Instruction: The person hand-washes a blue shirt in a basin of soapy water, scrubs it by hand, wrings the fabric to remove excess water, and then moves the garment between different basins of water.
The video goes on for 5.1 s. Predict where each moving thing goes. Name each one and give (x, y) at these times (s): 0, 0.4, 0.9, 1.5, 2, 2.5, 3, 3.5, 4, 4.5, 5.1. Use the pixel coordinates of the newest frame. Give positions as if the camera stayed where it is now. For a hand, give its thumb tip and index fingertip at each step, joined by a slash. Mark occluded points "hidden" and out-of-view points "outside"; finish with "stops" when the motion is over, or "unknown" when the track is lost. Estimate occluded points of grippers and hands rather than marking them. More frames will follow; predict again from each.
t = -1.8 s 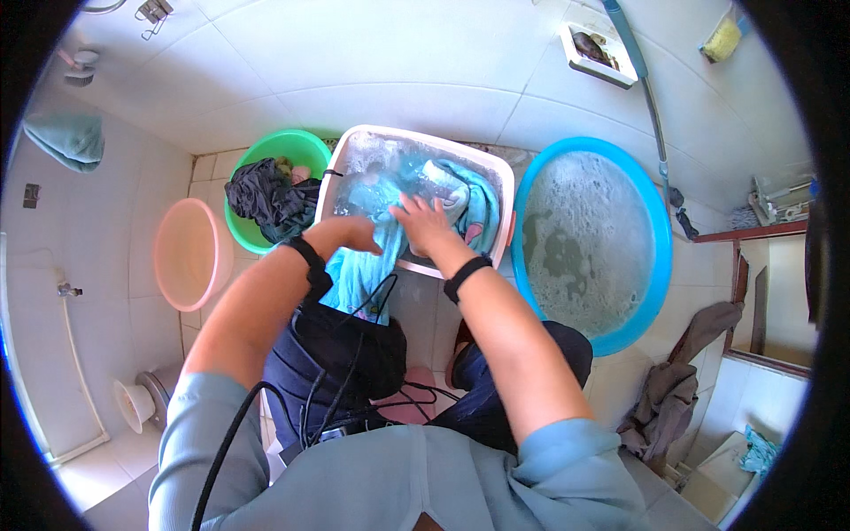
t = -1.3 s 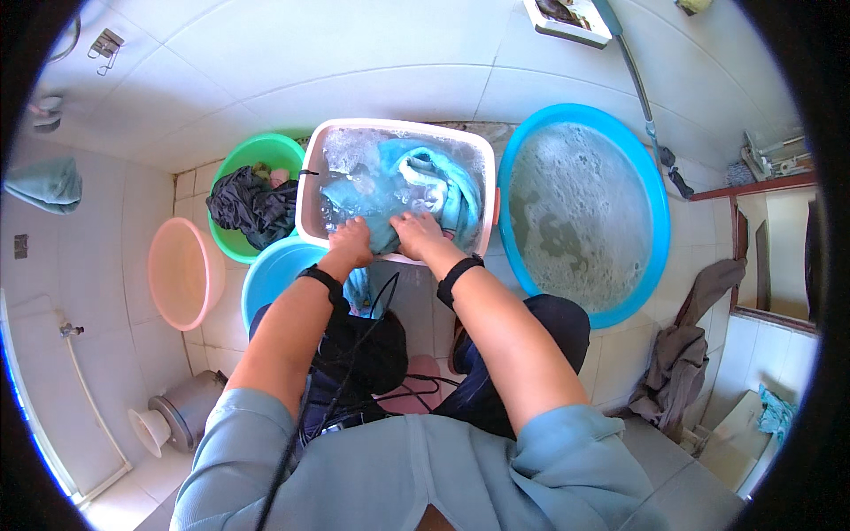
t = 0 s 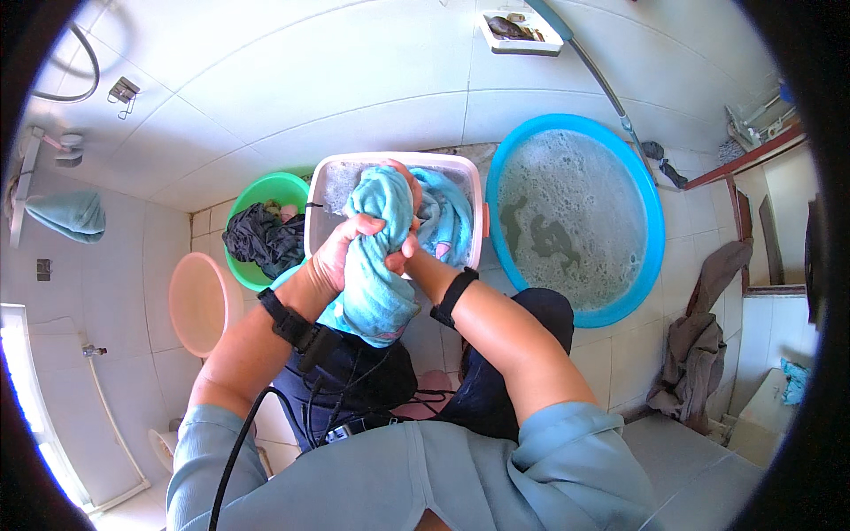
light blue patterned shirt: (388, 236) (373, 227) (382, 228) (393, 224) (371, 232) (361, 218) (381, 220) (396, 209) (333, 238) (356, 229) (376, 227)
left hand: (372, 218)/(411, 225) (358, 253)/(349, 235) (359, 233)/(353, 205) (333, 202)/(363, 195) (344, 172)/(400, 182) (350, 243)/(341, 219) (362, 219)/(359, 198) (328, 203)/(383, 237) (271, 180)/(329, 167) (358, 201)/(382, 224) (368, 237)/(357, 203)
right hand: (372, 202)/(387, 167) (394, 210)/(367, 191) (385, 240)/(385, 218) (324, 274)/(314, 263) (355, 202)/(371, 160) (385, 184)/(369, 171) (385, 241)/(395, 223) (348, 256)/(337, 248) (378, 211)/(374, 169) (382, 175)/(381, 133) (394, 234)/(402, 211)

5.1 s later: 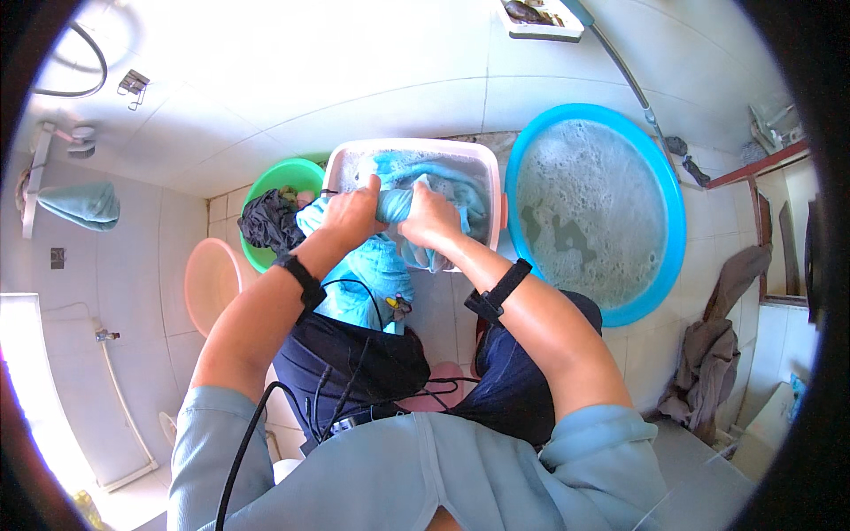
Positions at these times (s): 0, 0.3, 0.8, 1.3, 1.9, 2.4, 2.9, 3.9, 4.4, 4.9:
light blue patterned shirt: (390, 216) (387, 186) (364, 202) (402, 214) (368, 231) (353, 245) (378, 233) (349, 240) (399, 234) (351, 239)
left hand: (382, 227)/(371, 191) (380, 231)/(395, 209) (278, 267)/(274, 261) (362, 222)/(370, 240) (318, 187)/(374, 187) (324, 199)/(384, 230) (363, 235)/(359, 202) (308, 305)/(294, 293) (379, 231)/(392, 246) (300, 185)/(350, 187)
right hand: (408, 224)/(417, 201) (409, 195)/(429, 164) (397, 205)/(401, 178) (354, 270)/(334, 259) (413, 216)/(400, 178) (361, 190)/(353, 154) (404, 235)/(404, 220) (377, 233)/(374, 212) (340, 278)/(340, 274) (387, 208)/(387, 171)

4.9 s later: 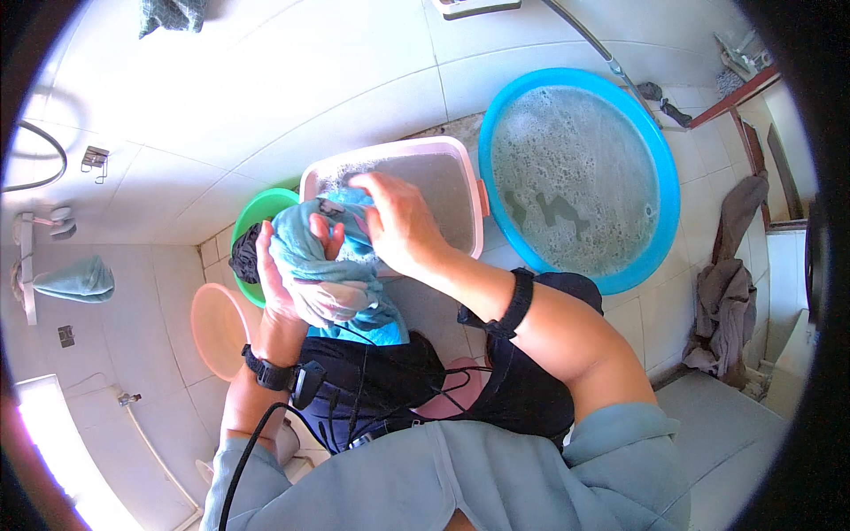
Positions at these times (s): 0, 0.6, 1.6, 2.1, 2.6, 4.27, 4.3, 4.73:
light blue patterned shirt: (325, 265) (325, 266) (337, 257) (314, 290) (368, 257) (359, 259) (359, 261) (338, 218)
left hand: (264, 224)/(312, 215) (313, 250)/(334, 268) (311, 270)/(300, 224) (257, 260)/(276, 287) (367, 229)/(403, 245) (351, 249)/(336, 220) (352, 248)/(337, 218) (372, 269)/(382, 251)
right hand: (355, 225)/(346, 189) (342, 196)/(323, 159) (346, 239)/(344, 217) (300, 260)/(290, 254) (337, 319)/(340, 311) (386, 240)/(383, 224) (386, 240)/(384, 224) (386, 203)/(386, 180)

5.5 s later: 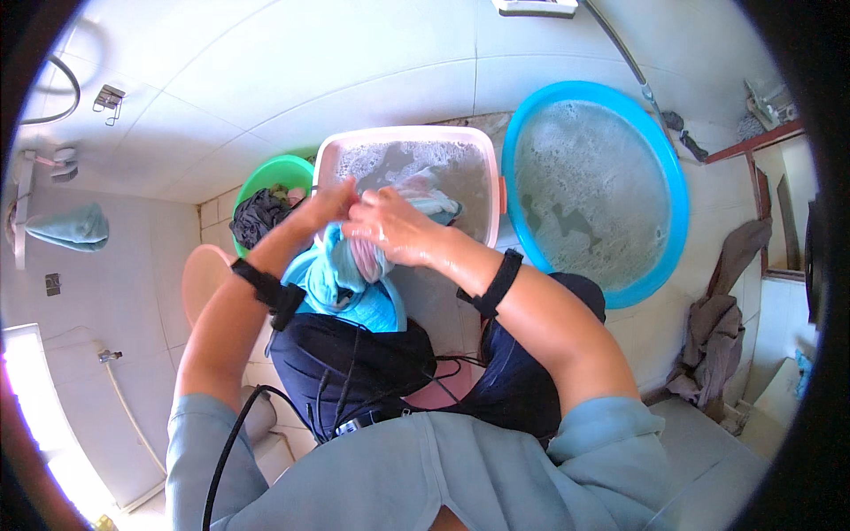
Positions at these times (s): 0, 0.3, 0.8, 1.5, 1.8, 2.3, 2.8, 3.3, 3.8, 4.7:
light blue patterned shirt: (355, 259) (374, 275) (364, 235) (391, 259) (377, 229) (391, 257) (384, 266) (358, 242) (373, 269) (258, 256)
left hand: (356, 180)/(371, 200) (385, 204)/(412, 216) (339, 186)/(390, 184) (419, 212)/(425, 218) (359, 191)/(406, 216) (424, 244)/(408, 241) (391, 225)/(409, 231) (362, 218)/(384, 253) (410, 211)/(401, 231) (244, 244)/(223, 213)
right hand: (365, 235)/(353, 235) (359, 257)/(350, 252) (417, 157)/(416, 148) (399, 172)/(414, 143) (441, 139)/(428, 155) (402, 180)/(415, 151) (370, 166)/(400, 144) (391, 146)/(373, 148) (383, 166)/(394, 160) (367, 152)/(365, 139)

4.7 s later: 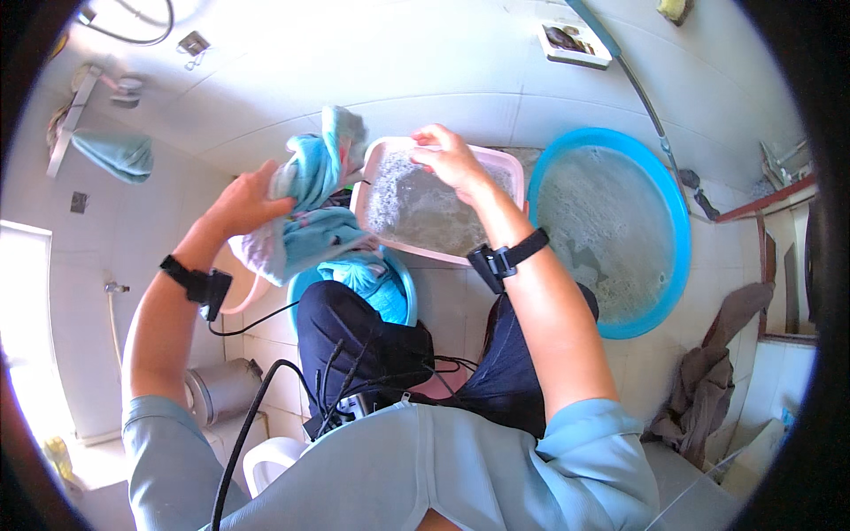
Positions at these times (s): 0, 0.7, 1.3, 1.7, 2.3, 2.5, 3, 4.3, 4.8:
light blue patterned shirt: (305, 212) (287, 321) (290, 332) (298, 324) (325, 299) (327, 302) (327, 302) (327, 302) (306, 327)
small round blue basin: (355, 289) (355, 289) (355, 289) (355, 289) (355, 289) (355, 289) (340, 290) (358, 294) (329, 318)
left hand: (292, 203)/(276, 175) (299, 304)/(294, 284) (297, 317)/(305, 314) (295, 343)/(276, 338) (356, 336)/(356, 316) (382, 345)/(380, 322) (368, 351)/(372, 338) (341, 343)/(354, 349) (289, 358)/(297, 362)
right hand: (413, 150)/(412, 139) (647, 125)/(645, 126) (618, 272)/(618, 273) (614, 277)/(613, 282) (640, 289)/(637, 296) (636, 292)/(635, 297) (624, 294)/(623, 298) (640, 288)/(638, 295) (632, 279)/(630, 284)

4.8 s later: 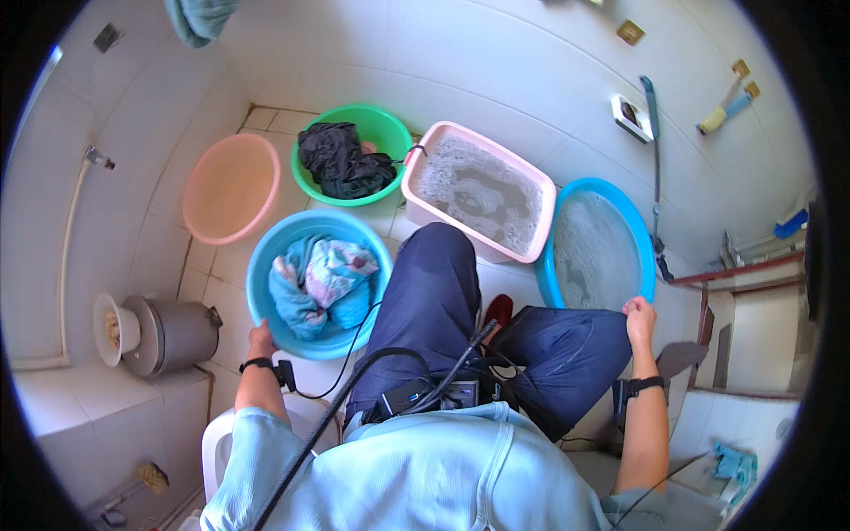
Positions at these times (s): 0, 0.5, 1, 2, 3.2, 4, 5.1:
light blue patterned shirt: (321, 281) (290, 314) stops
small round blue basin: (320, 283) (287, 303) (288, 320) stops
left hand: (264, 316)/(268, 323) (248, 286)/(246, 286) (420, 255)/(431, 235) (417, 314)/(420, 302) (350, 385)/(375, 345) (23, 355)/(91, 355) outside
right hand: (632, 302)/(629, 306) (614, 284)/(613, 284) (585, 292)/(587, 289) (565, 283)/(561, 280) (615, 280)/(612, 266) (227, 30)/(219, 20) (123, 251)/(120, 258)

